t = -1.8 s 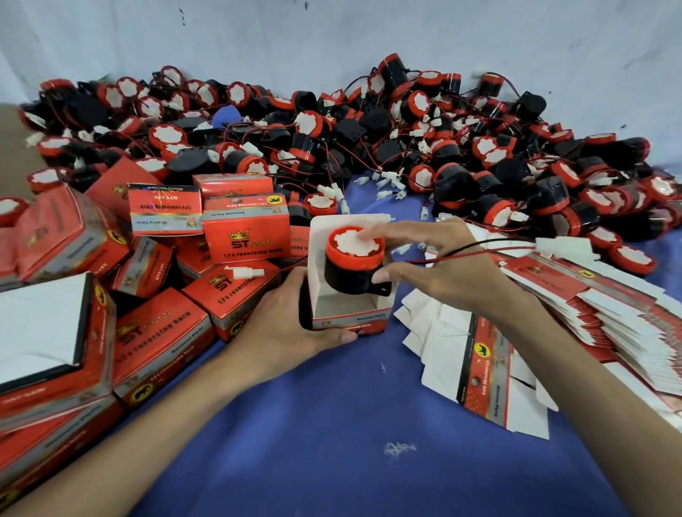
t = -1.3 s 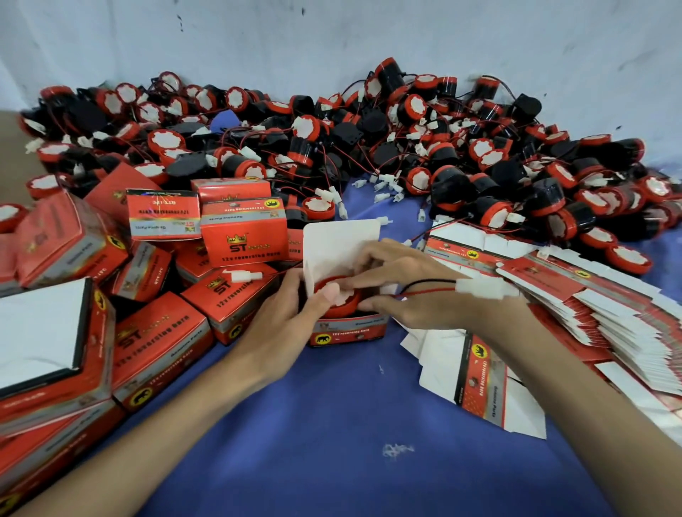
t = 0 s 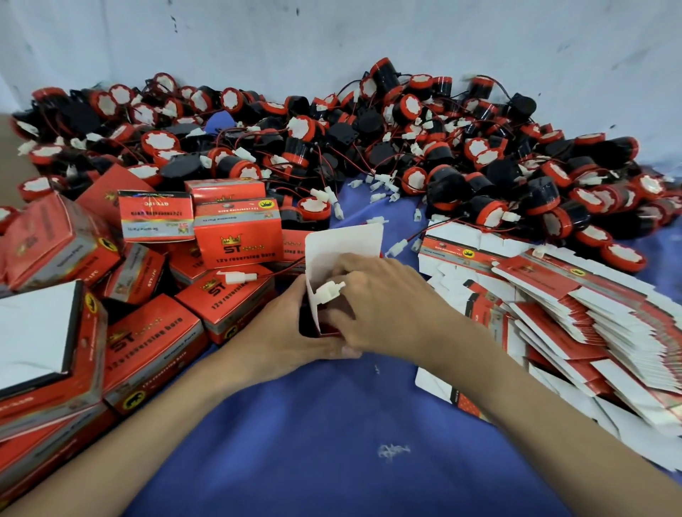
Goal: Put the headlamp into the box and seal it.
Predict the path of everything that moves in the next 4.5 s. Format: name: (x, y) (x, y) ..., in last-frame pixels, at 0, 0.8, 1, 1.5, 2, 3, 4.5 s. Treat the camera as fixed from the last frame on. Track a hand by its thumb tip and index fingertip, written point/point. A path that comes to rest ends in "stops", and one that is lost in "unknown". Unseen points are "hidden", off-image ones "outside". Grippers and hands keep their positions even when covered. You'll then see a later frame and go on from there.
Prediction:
left hand: (359, 349)/(347, 278) (352, 330)/(335, 248) (350, 325)/(324, 286) (354, 328)/(323, 294) (354, 323)/(318, 290) (349, 323)/(318, 283) (340, 292)/(315, 231)
right hand: (324, 304)/(327, 299) (323, 278)/(349, 326) (328, 275)/(346, 310) (330, 259)/(338, 303) (321, 280)/(312, 241) (351, 296)/(338, 308) (378, 298)/(359, 273)

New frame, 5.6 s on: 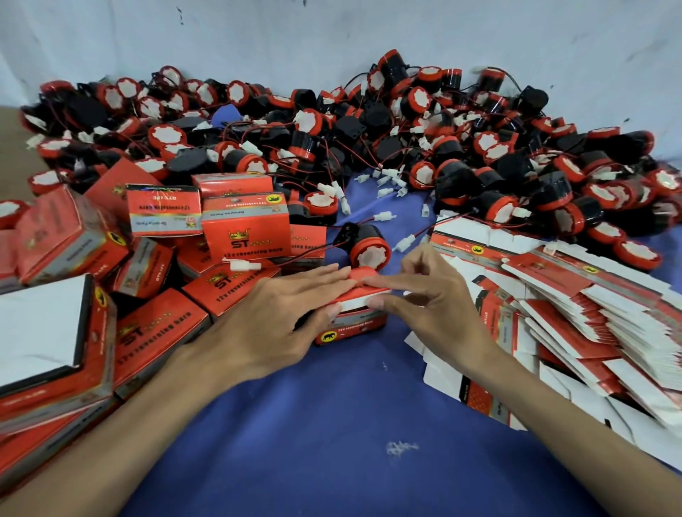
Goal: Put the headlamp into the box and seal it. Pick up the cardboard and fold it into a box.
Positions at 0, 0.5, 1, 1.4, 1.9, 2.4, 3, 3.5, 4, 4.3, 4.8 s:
red cardboard box: (548, 275) (548, 275) (548, 275) (547, 277) (507, 236) (369, 314) (378, 353) (365, 355) (420, 305) (396, 319) (387, 336)
left hand: (334, 306)/(347, 274) (346, 321)/(362, 296) (349, 328)/(371, 292) (318, 292)/(327, 274) (355, 306)/(367, 295) (342, 299)/(359, 271) (359, 352)/(376, 322) (365, 343)/(376, 330) (355, 302)/(354, 243) (393, 313)/(345, 241) (367, 290)/(391, 274)
right hand: (373, 292)/(370, 257) (375, 317)/(368, 279) (391, 316)/(380, 271) (472, 283)/(505, 263) (583, 211)/(572, 175) (446, 272)/(435, 278) (391, 327)/(393, 255) (343, 408)/(342, 303) (429, 279)/(427, 239) (391, 316)/(415, 273) (397, 310)/(432, 239)

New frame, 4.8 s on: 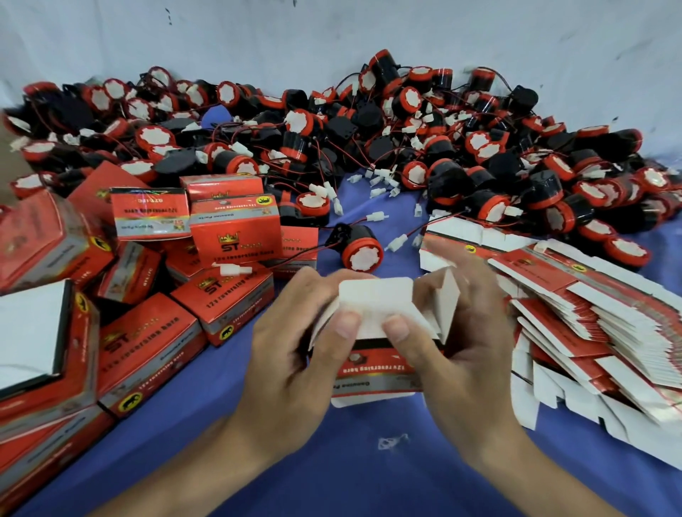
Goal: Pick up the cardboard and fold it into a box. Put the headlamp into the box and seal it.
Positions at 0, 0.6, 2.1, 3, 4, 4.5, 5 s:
red cardboard box: (375, 341) (391, 380) (357, 373) (360, 352) (330, 302) (338, 274) (356, 320)
red and black headlamp: (359, 250) (359, 250) (359, 250) (359, 250) (348, 241) (459, 121) (359, 285)
left hand: (356, 293)/(382, 276) (374, 347)/(413, 344) (337, 323)/(347, 338) (361, 333)/(354, 319) (342, 308)/(320, 250) (354, 311)/(307, 251) (371, 341)/(333, 313)
right hand: (387, 313)/(422, 240) (418, 307)/(350, 275) (364, 327)/(352, 330) (378, 319)/(359, 313) (339, 233)/(361, 254) (427, 134)/(474, 101) (365, 303)/(326, 253)

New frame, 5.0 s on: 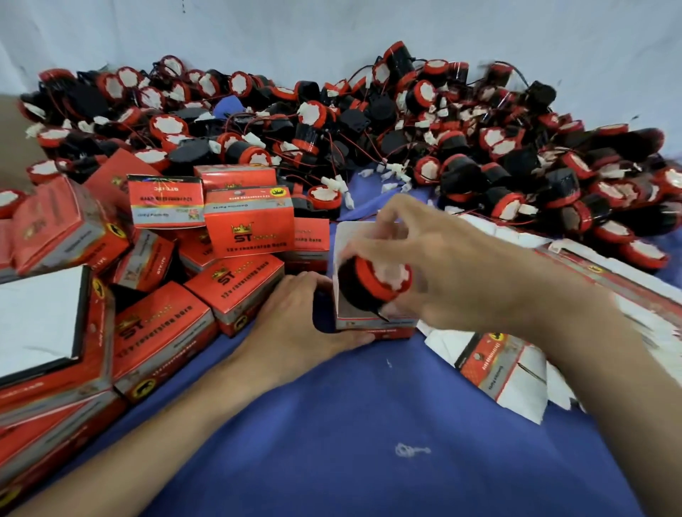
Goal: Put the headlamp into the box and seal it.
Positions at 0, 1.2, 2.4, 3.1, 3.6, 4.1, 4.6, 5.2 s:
red cardboard box: (371, 314) (375, 294) (363, 311) (361, 298) (366, 299) (362, 298) (361, 298) (368, 298)
red and black headlamp: (375, 279) (364, 279) (351, 295) hidden hidden hidden hidden hidden
left hand: (383, 336)/(345, 307) (371, 315)/(349, 236) (332, 289)/(360, 250) (367, 311)/(349, 244) (372, 309)/(345, 244) (373, 303)/(349, 245) (356, 273)/(350, 240) (362, 282)/(376, 251)
right hand: (379, 298)/(340, 246) (373, 269)/(351, 260) (383, 226)/(372, 238) (332, 286)/(338, 291) (342, 282)/(333, 282) (336, 283)/(322, 287) (338, 290)/(335, 286) (401, 294)/(382, 280)

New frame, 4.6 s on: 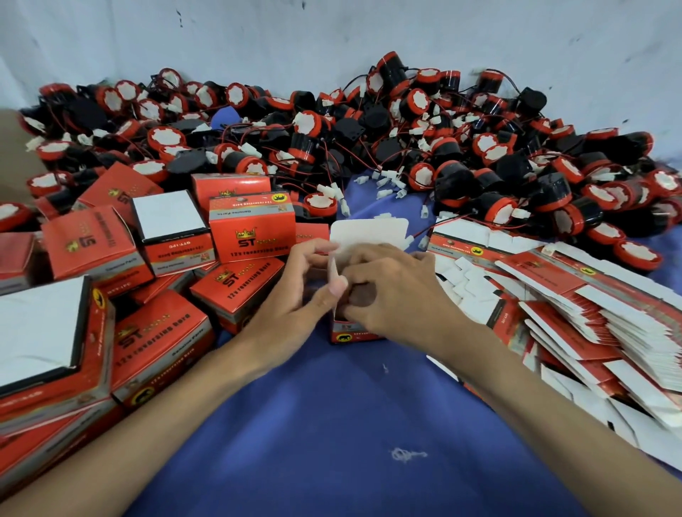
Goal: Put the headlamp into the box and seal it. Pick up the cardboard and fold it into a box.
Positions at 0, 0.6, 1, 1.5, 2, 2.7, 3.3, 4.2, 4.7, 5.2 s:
red cardboard box: (357, 304) (363, 304) (368, 303) (363, 308) (363, 311) (361, 308) (89, 168) stops
red cardboard box: (539, 275) (539, 275) (539, 275) (539, 275) (539, 275) (539, 275) (541, 274) (392, 331) (366, 347) (402, 297)
left hand: (350, 280)/(345, 247) (358, 288)/(371, 257) (377, 315)/(373, 265) (358, 309)/(367, 275) (353, 313)/(367, 285) (360, 332)/(372, 297) (348, 320)/(365, 314) (357, 327)/(386, 280) unknown
right hand: (333, 296)/(330, 293) (395, 299)/(376, 286) (391, 283)/(382, 264) (385, 305)/(378, 271) (384, 310)/(377, 275) (383, 317)/(375, 294) (499, 278)/(520, 274) (451, 285)/(448, 263) (415, 363)/(364, 281) (396, 265)/(405, 251)

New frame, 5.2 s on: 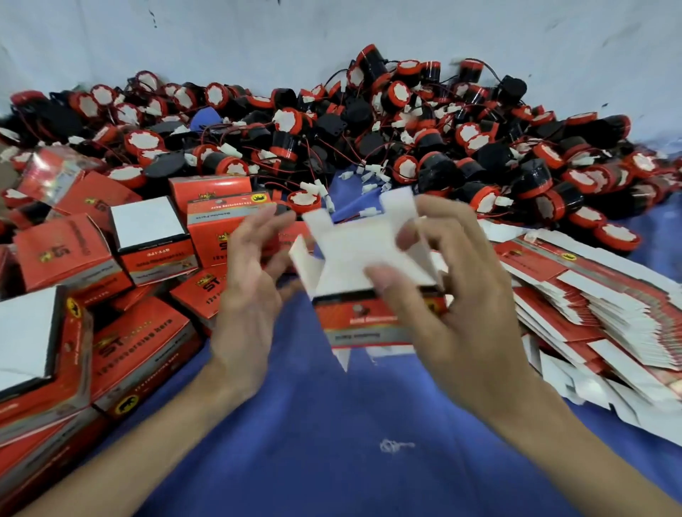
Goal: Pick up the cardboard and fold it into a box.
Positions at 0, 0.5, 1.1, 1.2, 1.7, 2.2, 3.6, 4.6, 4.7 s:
red cardboard box: (373, 290) (368, 316) (357, 334) (362, 332) (361, 335) (356, 339) (375, 308) (327, 294) (327, 292)
red and black headlamp: (303, 203) (303, 203) (303, 203) (303, 203) (303, 203) (303, 203) (303, 203) (311, 204) (324, 195)
left hand: (308, 228)/(300, 211) (342, 290)/(322, 254) (340, 284)/(359, 276) (340, 285)/(355, 307) (356, 285)/(359, 302) (354, 295)/(355, 298) (376, 308)/(381, 298) (352, 326)/(327, 260) (353, 327)/(328, 259)
right hand: (370, 258)/(381, 244) (388, 273)/(400, 268) (388, 274)/(363, 249) (393, 277)/(361, 250) (382, 286)/(351, 304) (378, 290)/(376, 278) (396, 232)/(386, 227) (308, 205)/(305, 182) (332, 190)/(325, 176)

